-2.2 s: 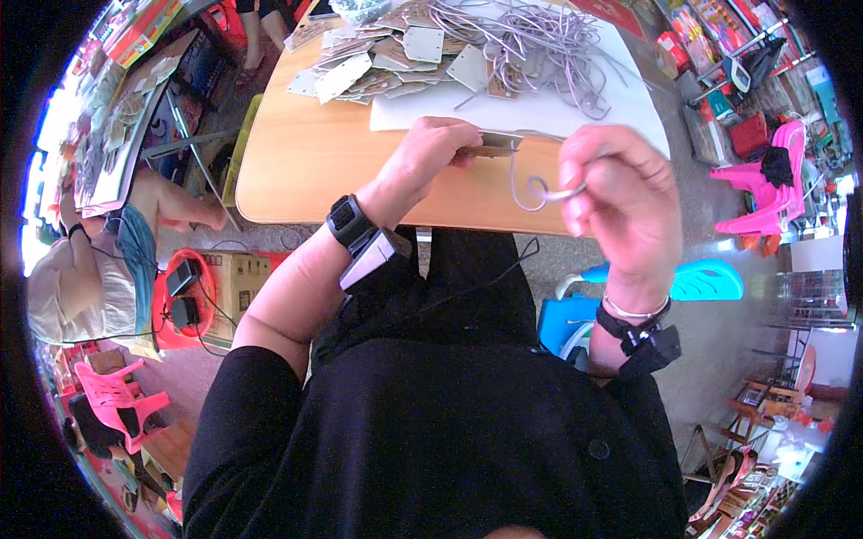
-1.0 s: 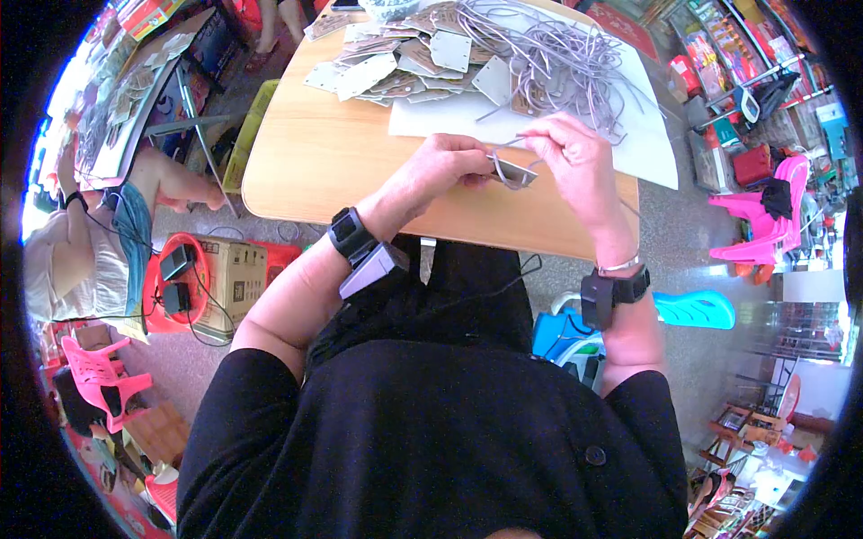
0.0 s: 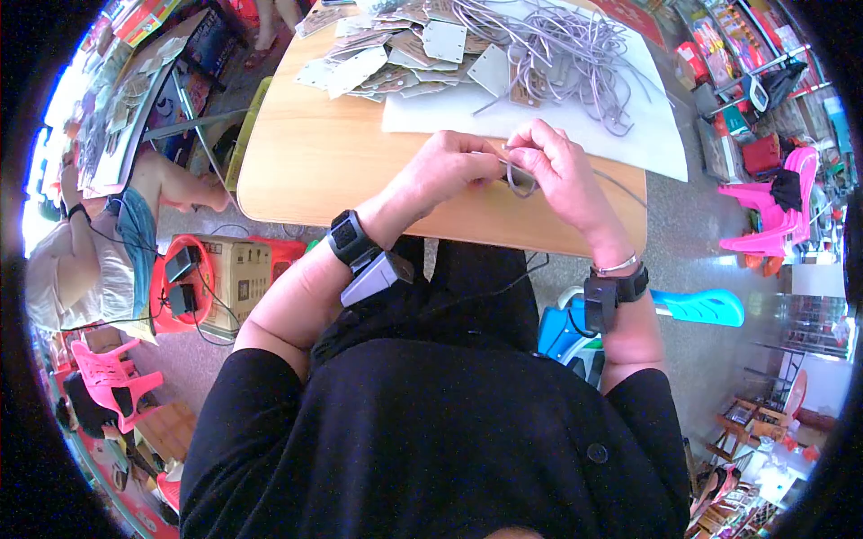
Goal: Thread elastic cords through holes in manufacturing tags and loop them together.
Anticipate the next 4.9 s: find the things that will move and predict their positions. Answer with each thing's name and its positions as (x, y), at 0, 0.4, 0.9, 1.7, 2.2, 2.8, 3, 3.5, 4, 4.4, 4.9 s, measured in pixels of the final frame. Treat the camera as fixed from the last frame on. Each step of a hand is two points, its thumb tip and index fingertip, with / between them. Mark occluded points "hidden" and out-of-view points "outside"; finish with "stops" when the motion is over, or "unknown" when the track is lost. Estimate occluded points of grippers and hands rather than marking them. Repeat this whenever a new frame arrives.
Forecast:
brown printed tag with holes: (512, 171) (516, 172) (515, 171) (517, 175) (521, 186) (526, 188) (526, 186) (516, 185) (540, 200) (509, 179) (475, 143)
lavender elastic cord: (520, 193) (521, 188) (525, 187) (527, 194) (528, 209) (534, 208) (535, 206) (628, 201) (565, 152) (531, 163) (595, 129)
left hand: (498, 169)/(501, 174) (490, 165)/(495, 172) (492, 154)/(496, 164) (495, 161)/(504, 166) (505, 165)/(511, 174) (507, 168)/(508, 176) (509, 167)/(510, 175) (509, 164)/(510, 174) (518, 178)/(515, 189) (491, 158)/(504, 168) (459, 129)/(467, 141)
right hand: (518, 148)/(520, 148) (520, 158)/(513, 159) (517, 155)/(511, 157) (517, 159)/(513, 160) (525, 168)/(519, 177) (527, 170)/(521, 174) (531, 162)/(521, 163) (527, 162)/(528, 154) (696, 15)/outside (577, 147)/(572, 165) (762, 163)/(748, 133)

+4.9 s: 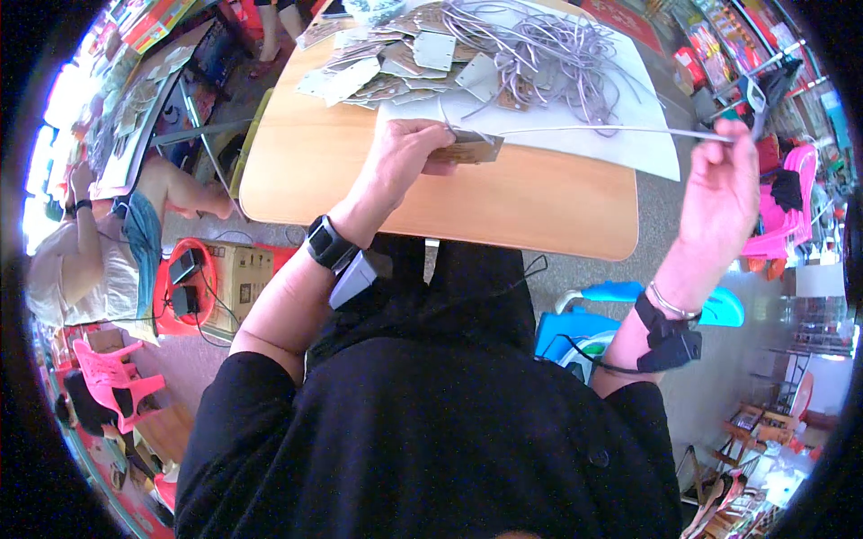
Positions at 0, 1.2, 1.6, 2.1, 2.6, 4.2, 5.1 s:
brown printed tag with holes: (467, 147) (478, 133) (478, 128) (478, 127) (480, 130) (514, 171) (485, 200)
lavender elastic cord: (580, 128) (512, 104) (519, 117) (516, 117) (516, 114) (481, 141) (480, 170)
left hand: (452, 133)/(460, 145) (456, 123)/(469, 127) (461, 126)/(471, 129) (459, 127)/(470, 131) (460, 128)/(473, 130) (497, 164)/(512, 157) (476, 137)/(475, 155)
right hand: (748, 151)/(732, 123) (485, 155)/(489, 155) (484, 150)/(489, 149) (479, 147)/(481, 150) (480, 143)/(485, 147) (536, 165)/(548, 159) (501, 211)/(501, 204)

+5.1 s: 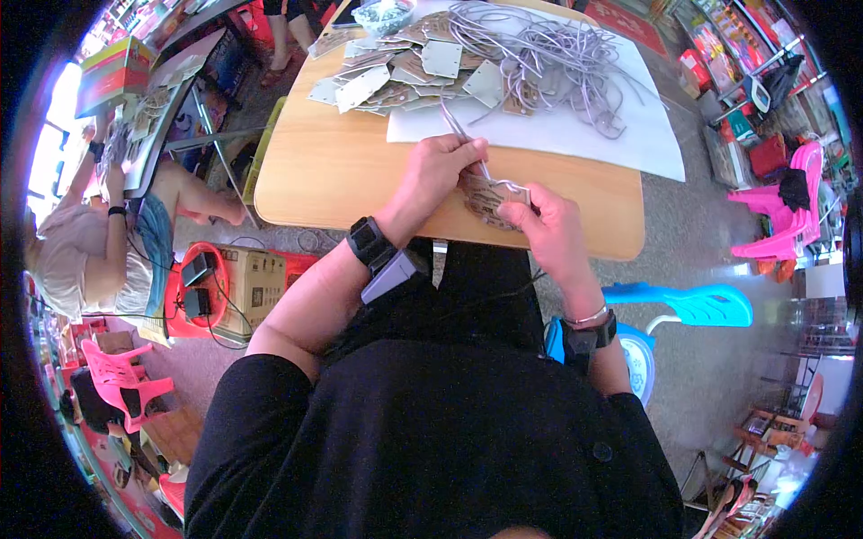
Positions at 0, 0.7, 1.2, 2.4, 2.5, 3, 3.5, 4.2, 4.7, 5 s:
brown printed tag with holes: (491, 201) (487, 210) (501, 184) (405, 191) (401, 194) (404, 195) (402, 177) (394, 172) (393, 174) (404, 180)
lavender elastic cord: (485, 172) (491, 168) (551, 147) (495, 168) (497, 167) (497, 172) (483, 152) (488, 150) (483, 157) (435, 161)
left hand: (481, 140)/(480, 158) (493, 189)/(498, 185) (511, 177)/(520, 170) (426, 200)/(423, 190) (422, 202)/(418, 192) (425, 199)/(422, 191) (416, 151)/(430, 153) (402, 147)/(418, 142) (393, 141)/(413, 142) (404, 146)/(421, 146)
right hand: (507, 211)/(506, 205) (525, 193)/(521, 178) (543, 156)/(536, 155) (553, 146)/(541, 149) (553, 147)/(540, 150) (565, 148)/(557, 146) (577, 144)/(568, 133) (568, 145)/(559, 128) (567, 144)/(580, 144) (444, 156)/(449, 169)

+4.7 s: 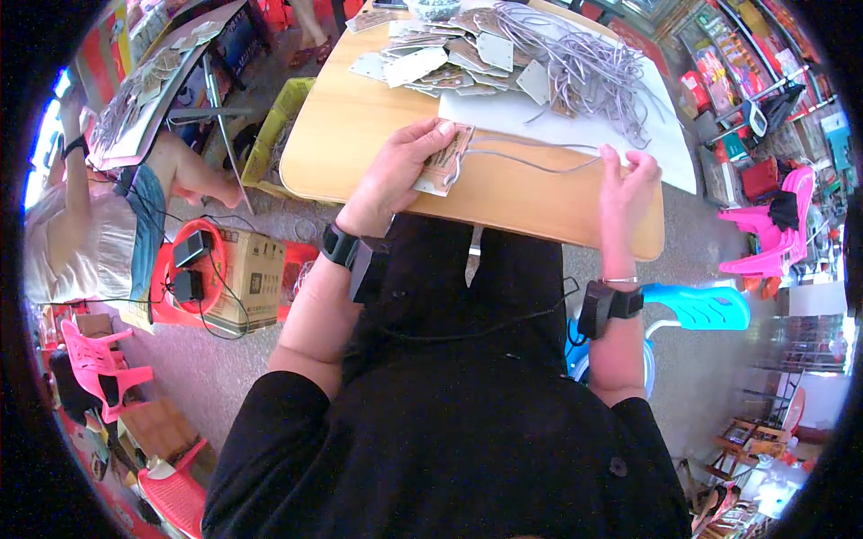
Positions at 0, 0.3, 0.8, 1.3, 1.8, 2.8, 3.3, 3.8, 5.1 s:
brown printed tag with holes: (444, 158) (454, 165) (461, 168) (466, 154) (521, 146) (514, 163) (512, 158) (508, 159) (516, 170)
lavender elastic cord: (526, 154) (491, 150) (525, 121) (504, 133) (597, 156) (576, 142) (566, 137) (560, 136) (576, 148)
left hand: (450, 124)/(467, 128) (461, 130)/(474, 133) (477, 145)/(481, 141) (478, 137)/(482, 132) (538, 147)/(534, 143) (514, 149)/(525, 148) (513, 145)/(520, 141) (506, 145)/(518, 141) (522, 154)/(532, 153)
right hand: (608, 150)/(619, 152) (503, 145)/(502, 159) (505, 129)/(501, 146) (517, 113)/(514, 126) (553, 111)/(548, 118) (558, 153)/(546, 161) (532, 175)/(534, 189) (543, 175)/(532, 185) (573, 150)/(555, 160)

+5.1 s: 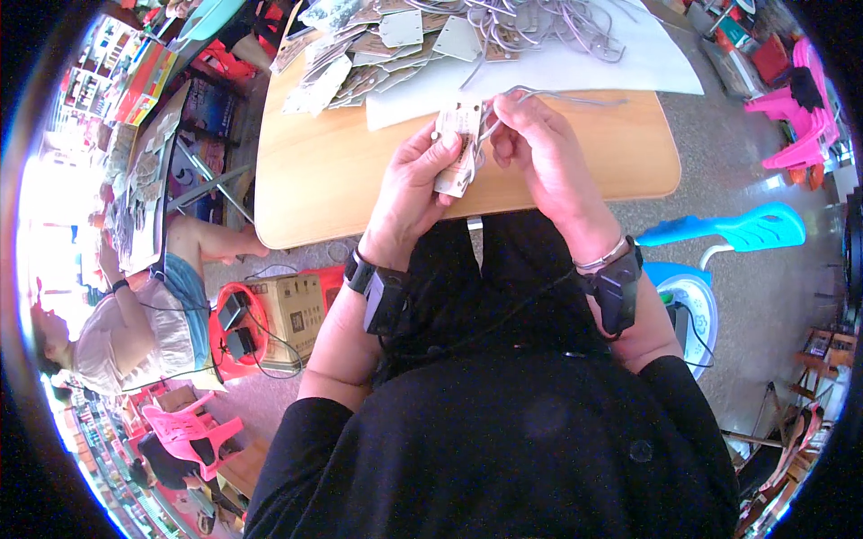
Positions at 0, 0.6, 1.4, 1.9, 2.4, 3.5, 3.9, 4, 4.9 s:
brown printed tag with holes: (457, 148) (459, 155) (393, 146) (470, 148) (464, 165) (462, 107) (489, 85) (488, 80) (500, 90)
lavender elastic cord: (510, 97) (509, 107) (484, 79) (475, 93) (443, 108) (459, 94) (470, 63) (472, 60) (483, 61)
left hand: (452, 130)/(471, 121) (458, 143)/(471, 136) (375, 140)/(388, 120) (422, 123)/(461, 132) (425, 139)/(464, 141) (451, 110)/(469, 109) (447, 78)/(470, 76) (450, 77)/(471, 76) (473, 85)/(482, 93)
right hand: (504, 101)/(493, 120) (528, 83)/(517, 88) (560, 65)/(550, 70) (499, 151)/(492, 122) (501, 163)/(463, 138) (481, 99)/(480, 91) (478, 40)/(474, 48) (478, 35)/(474, 43) (469, 50)/(474, 53)

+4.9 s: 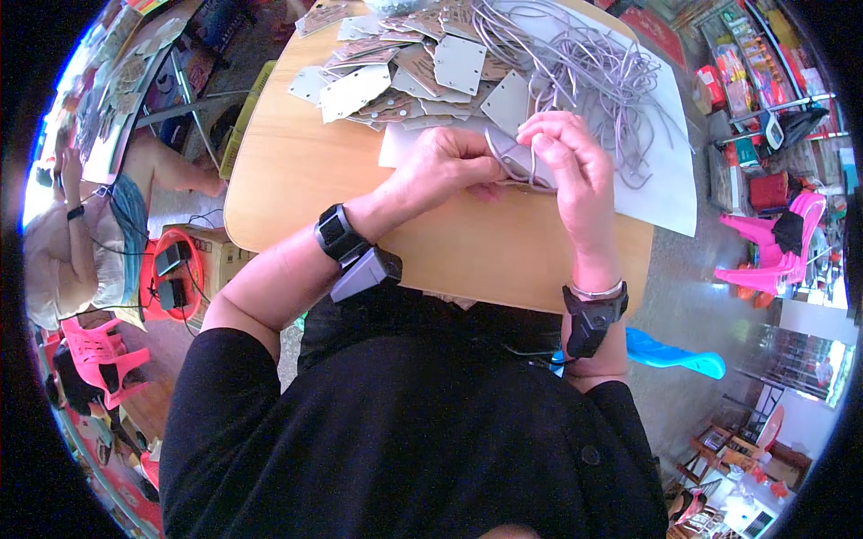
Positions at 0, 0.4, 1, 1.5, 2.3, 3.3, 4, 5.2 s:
brown printed tag with holes: (526, 182) (527, 183) (517, 163) (498, 152) (496, 154) (525, 151) (530, 178) (532, 193)
lavender elastic cord: (531, 162) (533, 151) (605, 160) (501, 143) (496, 131) (466, 161) (536, 171) (471, 169)
left hand: (504, 166)/(507, 174) (507, 162)/(506, 177) (490, 136)/(496, 153) (489, 127)/(497, 142) (493, 135)/(495, 145) (496, 130)/(500, 140) (505, 152)/(511, 158) (506, 161)/(513, 165)
right hand: (525, 146)/(526, 146) (545, 138)/(537, 131) (751, 203)/(748, 177) (512, 158)/(515, 159) (502, 145)/(509, 140) (557, 171)/(553, 184) (723, 142)/(710, 117) (534, 169)/(529, 164)

